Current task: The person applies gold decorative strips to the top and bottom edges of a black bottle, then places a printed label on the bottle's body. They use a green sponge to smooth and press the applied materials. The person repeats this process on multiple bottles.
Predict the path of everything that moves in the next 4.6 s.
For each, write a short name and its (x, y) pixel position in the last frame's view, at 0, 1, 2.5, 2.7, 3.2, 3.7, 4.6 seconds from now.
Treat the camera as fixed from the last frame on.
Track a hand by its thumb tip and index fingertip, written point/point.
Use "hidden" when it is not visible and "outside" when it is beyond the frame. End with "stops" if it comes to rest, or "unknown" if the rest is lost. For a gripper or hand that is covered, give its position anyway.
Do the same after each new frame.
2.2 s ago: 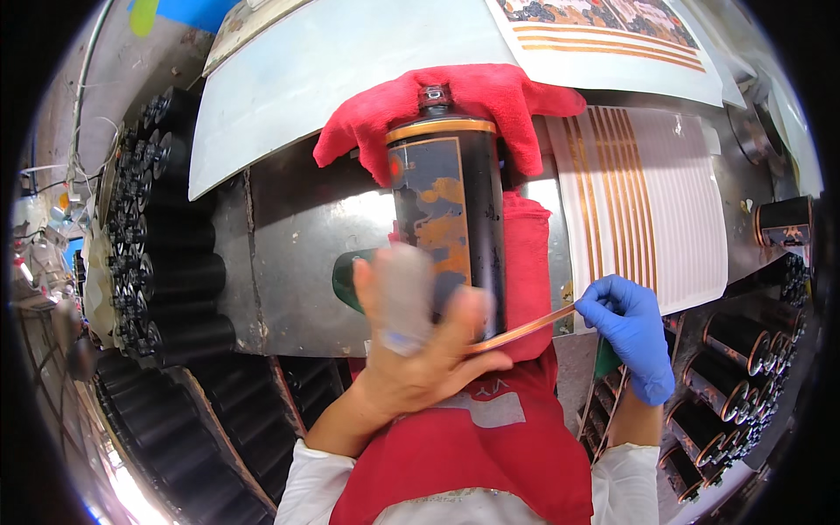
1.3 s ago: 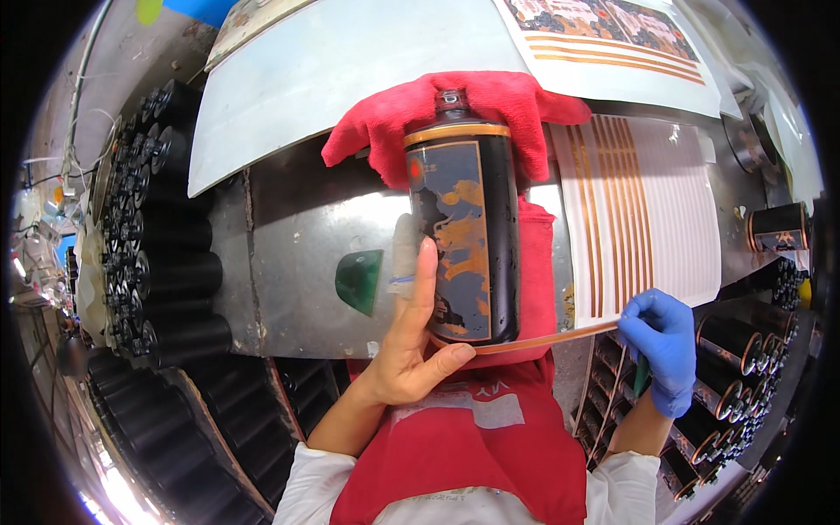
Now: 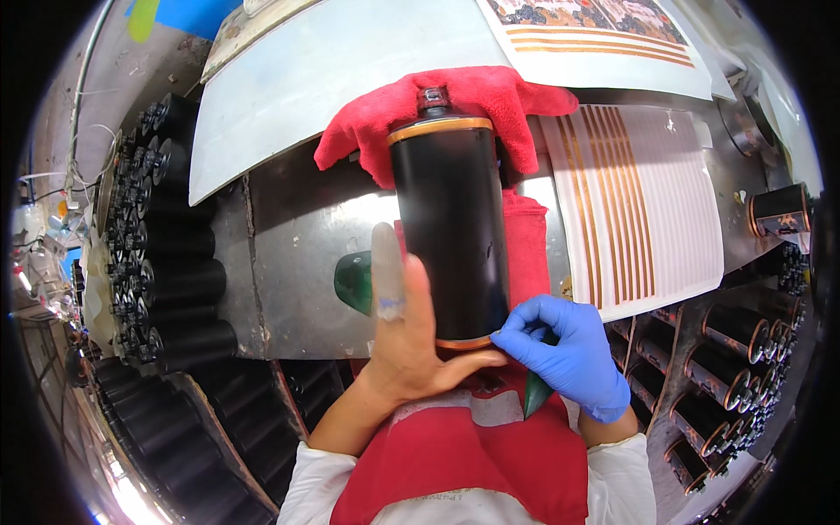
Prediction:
gold decorative strip: (465, 344) (464, 337) (461, 340) (448, 335) (454, 338) (461, 340) (452, 336)
green squeegee pad: (535, 392) (537, 374) (513, 354) (523, 338) (527, 332) (523, 337) (531, 338)
left hand: (493, 352)/(428, 249) (477, 338)/(414, 230) (474, 328)/(459, 239) (437, 320)/(402, 247) (451, 328)/(395, 244) (456, 322)/(440, 252) (445, 323)/(374, 246)
right hand: (499, 337)/(505, 332) (497, 316)/(506, 306) (507, 352)/(518, 313) (521, 334)/(532, 299) (528, 325)/(539, 294) (520, 333)/(532, 301) (529, 329)/(544, 299)

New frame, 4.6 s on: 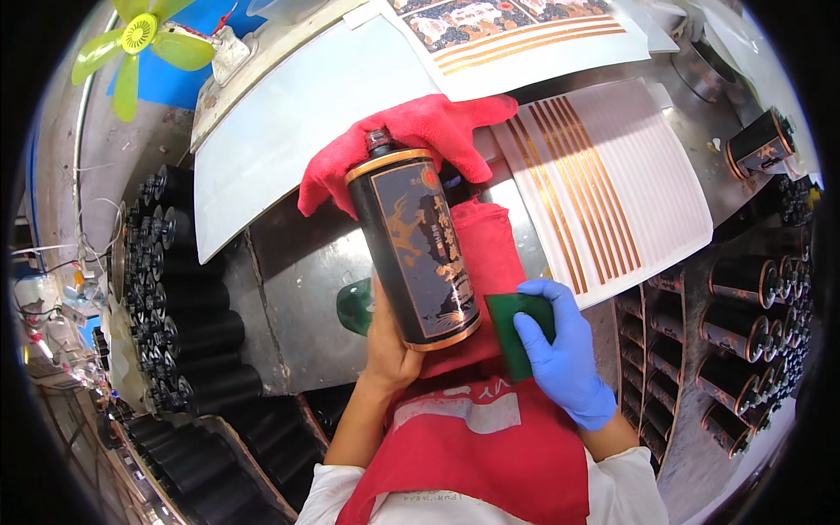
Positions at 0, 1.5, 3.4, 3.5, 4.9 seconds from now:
black bottle: (413, 247) (708, 450) hidden hidden hidden
black bottle: hidden hidden (205, 375) (217, 366) (410, 247)
printed label: (567, 7) (567, 7) (567, 7) (567, 7) (338, 180)
green squeegee pad: (518, 329) (700, 482) (658, 119) (667, 112) (679, 339)
left hand: (440, 331)/(363, 272) (353, 278)/(352, 236) (168, 367)/(170, 360) (178, 366)/(181, 352) (440, 260)/(379, 195)
right hand: (515, 321)/(524, 291) (734, 459)/(727, 465) (646, 71)/(644, 69) (650, 51)/(648, 48) (567, 173)/(534, 110)

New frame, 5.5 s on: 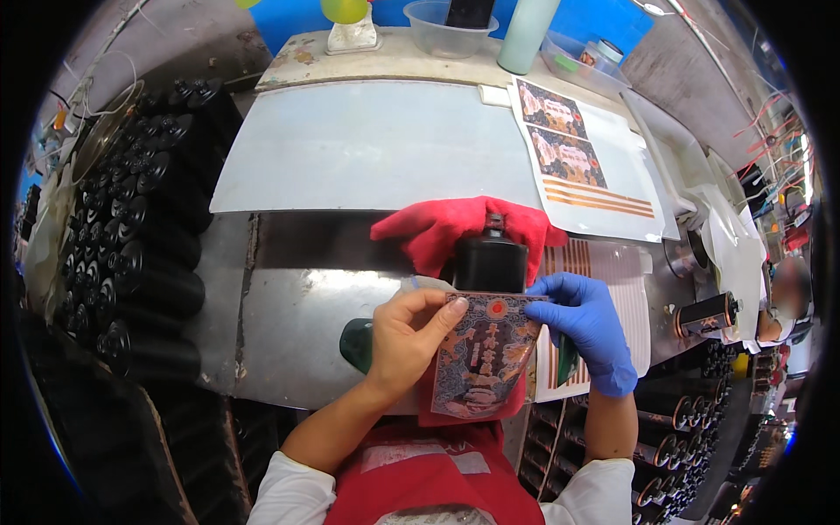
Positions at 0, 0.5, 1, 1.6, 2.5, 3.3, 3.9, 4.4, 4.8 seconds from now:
black bottle: (488, 295) (488, 295) (490, 292) (495, 300) (500, 318) (506, 307) (499, 328) (497, 320) (481, 314)
printed label: (483, 354) (488, 328) (487, 327) (487, 325) (480, 321) (498, 326) (494, 326) (500, 315) (494, 325)
green squeegee pad: (566, 358) (556, 327) (536, 335) (530, 318) (547, 346) (542, 358) (539, 352) (542, 338) (547, 331)
left hand: (460, 305)/(461, 302) (458, 270)/(456, 263) (486, 293)/(447, 232) (497, 279)/(448, 220) (449, 300)/(434, 248) (506, 288)/(512, 231) (507, 265)/(509, 212) (509, 345)/(464, 267) (507, 254)/(464, 190)
right hand: (529, 310)/(527, 299) (528, 273)/(529, 274) (515, 286)/(530, 258) (509, 261)/(524, 254) (536, 287)/(525, 274) (517, 299)/(517, 299) (520, 290)/(519, 289) (525, 277)/(523, 271) (527, 273)/(529, 269)

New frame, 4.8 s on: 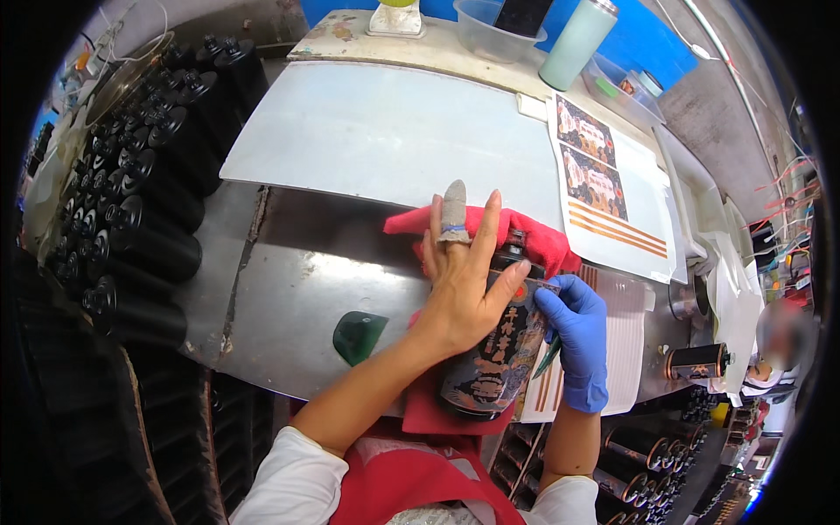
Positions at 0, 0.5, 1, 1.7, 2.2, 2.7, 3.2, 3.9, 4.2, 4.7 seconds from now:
black bottle: (493, 333) (494, 333) (494, 331) (490, 331) (492, 331) (490, 333) (492, 333) (524, 327) (481, 321) (490, 331)
printed label: (496, 341) (496, 341) (496, 338) (495, 339) (495, 337) (492, 339) (494, 339) (528, 332) (487, 327) (494, 336)
green squeegee pad: (549, 356) (547, 348) (551, 357) (523, 421) (545, 387) (540, 354) (546, 362) (504, 382) (486, 390) (522, 363)
left hand: (523, 272)/(491, 198) (528, 265)/(497, 194) (496, 258)/(487, 201) (475, 326)/(475, 267) (488, 280)/(471, 262) (482, 258)/(461, 268) (472, 260)/(457, 257) (520, 333)/(512, 259) (444, 306)/(448, 248) (507, 335)/(498, 297)
right hand: (539, 294)/(540, 290) (536, 288)/(540, 286) (548, 288)/(543, 292) (504, 378)/(505, 345) (534, 331)/(524, 301) (544, 275)/(512, 305) (545, 286)/(510, 311) (519, 345)/(555, 284) (498, 331)/(533, 276) (545, 315)/(540, 302)

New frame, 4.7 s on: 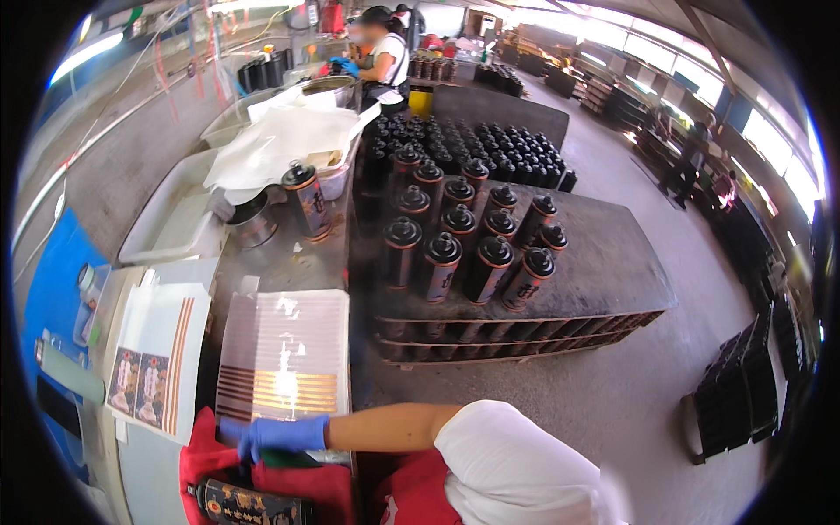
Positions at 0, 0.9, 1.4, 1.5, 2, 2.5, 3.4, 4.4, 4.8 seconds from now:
green squeegee pad: (289, 459) (173, 486) (225, 491) (237, 491) (295, 487) (258, 455) (264, 501) (288, 513) (302, 502)
green squeegee pad: hidden outside outside outside outside (263, 520) outside outside outside
left hand: (240, 516)/(228, 507) outside outside outside outside (247, 520)/(243, 521) outside outside outside
right hand: (243, 451)/(234, 456) (180, 488)/(169, 491) (219, 505)/(216, 506) outside (289, 491)/(268, 476) (241, 453)/(232, 443) (259, 499)/(236, 484) (310, 499)/(282, 508) (324, 495)/(300, 501)

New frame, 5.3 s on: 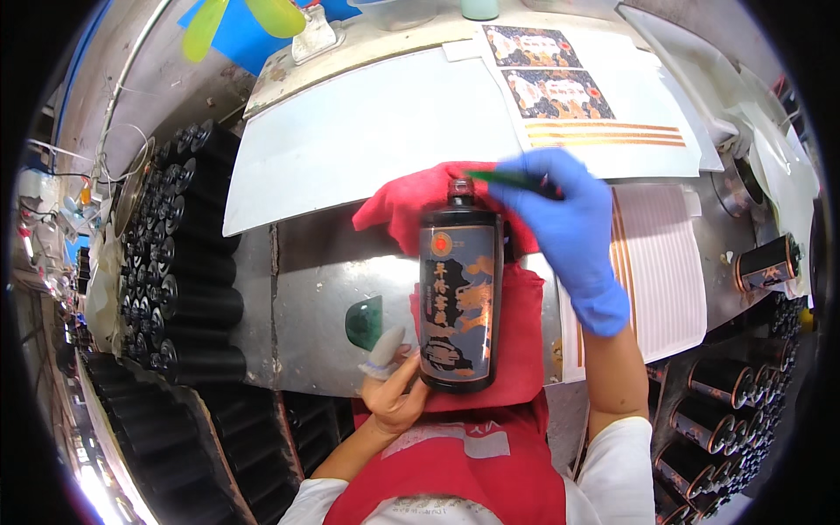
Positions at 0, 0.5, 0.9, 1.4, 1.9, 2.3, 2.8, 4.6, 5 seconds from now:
black bottle: (459, 295) (473, 291) (477, 293) (474, 291) (484, 294) (472, 290) (466, 301) (475, 298) (419, 281)
gold decorative strip: (608, 143) (608, 143) (608, 143) (608, 143) (608, 143) (608, 143) (608, 143) (599, 264) (520, 362)
printed label: (458, 302) (475, 300) (486, 301) (488, 294) (498, 301) (485, 299) (473, 309) (497, 302) (440, 264)
green squeegee pad: (512, 181) (471, 262) (471, 270) (469, 378) (476, 416) (616, 294) (688, 182) (664, 313) (658, 410)
left hand: (426, 371)/(421, 351) (438, 376)/(424, 351) (454, 380)/(417, 341) (466, 384)/(417, 330) (473, 388)/(422, 317) (478, 375)/(429, 291) (473, 383)/(420, 301) (474, 385)/(446, 328) (454, 306)/(528, 320)
right hand: (500, 191)/(505, 169) (512, 276)/(496, 262) (499, 298)/(475, 287) (484, 376)/(476, 361) (497, 434)/(468, 421) (634, 266)/(629, 257) (685, 138)/(696, 125) (619, 254)/(615, 256) (587, 358)/(581, 343)

